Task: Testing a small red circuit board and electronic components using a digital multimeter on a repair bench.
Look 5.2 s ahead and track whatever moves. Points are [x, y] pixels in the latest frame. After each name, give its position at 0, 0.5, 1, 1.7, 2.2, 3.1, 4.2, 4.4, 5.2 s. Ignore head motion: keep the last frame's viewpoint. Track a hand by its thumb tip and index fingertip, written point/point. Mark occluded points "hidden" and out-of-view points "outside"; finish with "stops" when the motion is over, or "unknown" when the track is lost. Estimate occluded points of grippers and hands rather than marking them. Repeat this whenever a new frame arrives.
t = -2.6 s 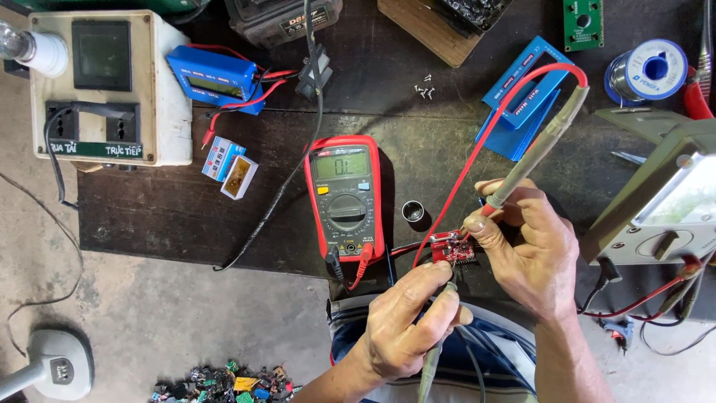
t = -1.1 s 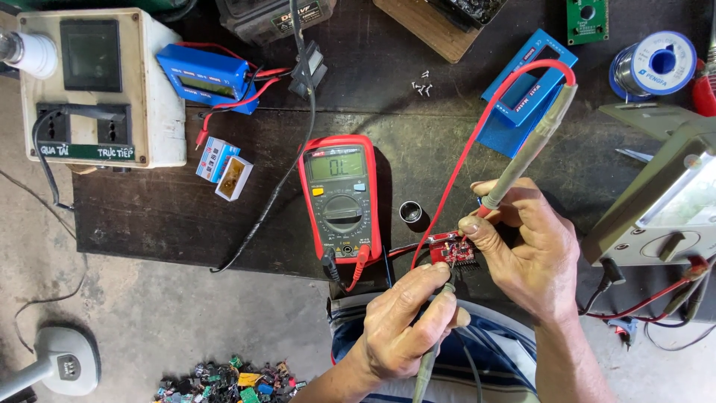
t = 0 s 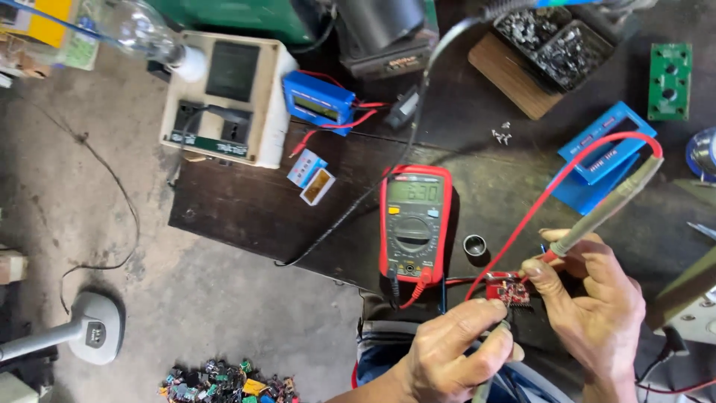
red multimeter probe with taped handle: [593, 217] [601, 215] [598, 217] [600, 219] [599, 219] [596, 219] [608, 217] stops
right hand: [530, 261]/[550, 239] [530, 261]/[551, 240] [530, 259]/[551, 242] [530, 260]/[551, 244] [529, 260]/[551, 244] [527, 261]/[549, 241] [533, 260]/[556, 247] [533, 259]/[557, 245] [534, 261]/[555, 254]

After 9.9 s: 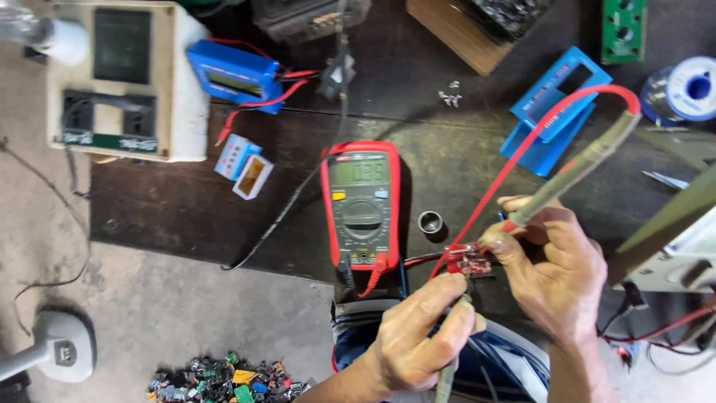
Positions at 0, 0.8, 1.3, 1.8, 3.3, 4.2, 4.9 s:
red multimeter probe with taped handle: [565, 179] [633, 304] [635, 341] [617, 346] [607, 349] [592, 333] [605, 341]
black multimeter probe with taped handle: [450, 367] [387, 360] [405, 341] [412, 342] stops
left hand: [481, 314]/[466, 312] [390, 370]/[410, 336] [453, 314]/[449, 305] [460, 318]/[455, 300] [462, 308]/[458, 296] [464, 317]/[460, 298] [455, 314]/[453, 302]
right hand: [491, 231]/[514, 210] [559, 292]/[598, 282] [542, 303]/[581, 306] [532, 296]/[560, 310] [524, 298]/[556, 318] [530, 297]/[566, 300] [526, 292]/[563, 304]

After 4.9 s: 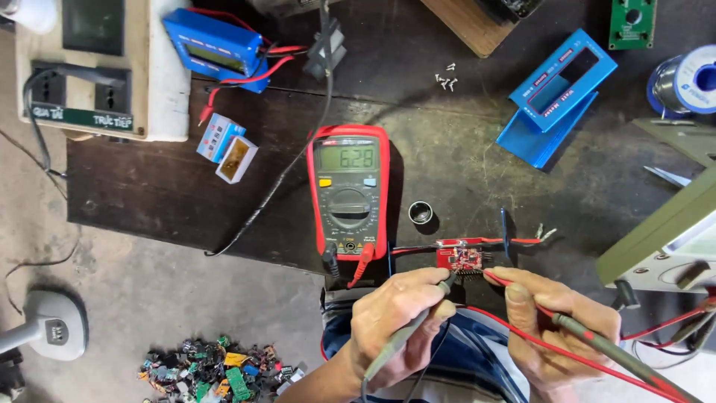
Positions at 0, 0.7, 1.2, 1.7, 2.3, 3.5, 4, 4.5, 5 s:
red multimeter probe with taped handle: [593, 338] [595, 330] [596, 332] [572, 334] [588, 352] [575, 332] [584, 335] [569, 316] [569, 319]
black multimeter probe with taped handle: [399, 337] [387, 340] [388, 342] [281, 362] [427, 263] hidden hidden hidden hidden
small black cylindrical magnifier loupe: [420, 213] [420, 213] [420, 213] [420, 213] [429, 208] [478, 279] [475, 282] [483, 289] [482, 286]
left hand: [442, 307]/[440, 295] [416, 319]/[413, 310] [421, 317]/[418, 309] [300, 307]/[310, 306] [407, 204]/[417, 202] [468, 287]/[468, 262] [470, 285]/[468, 270] [493, 286]/[475, 275] [486, 287]/[473, 273]
right hand: [516, 286]/[553, 299] [531, 286]/[568, 304] [530, 291]/[562, 303] [538, 305]/[543, 307] [575, 321]/[586, 320] [536, 322]/[550, 308] [548, 329]/[554, 315] [553, 334]/[566, 310] [559, 312]/[532, 306]

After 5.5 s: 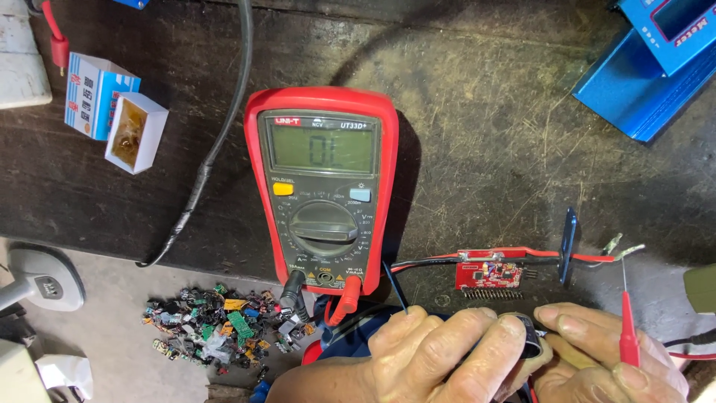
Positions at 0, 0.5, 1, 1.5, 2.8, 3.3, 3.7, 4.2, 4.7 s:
red multimeter probe with taped handle: [630, 360] [629, 361] [630, 360] [631, 361] [627, 375] outside outside outside outside
small black cylindrical magnifier loupe: [521, 337] [516, 335] [511, 334] [510, 331] [485, 199] stops
left hand: [536, 350]/[512, 322] [535, 347]/[505, 320] [536, 335]/[501, 318] [538, 334]/[500, 316] outside outside outside/[454, 383] outside/[447, 366] outside/[448, 356]
right hand: [635, 364]/[570, 324] [580, 328]/[567, 322] [607, 343]/[571, 323] [545, 338]/[580, 330] [617, 326]/[542, 286] [599, 385]/[606, 363] [575, 360]/[658, 395] [569, 352]/[645, 383] [564, 345]/[630, 377]

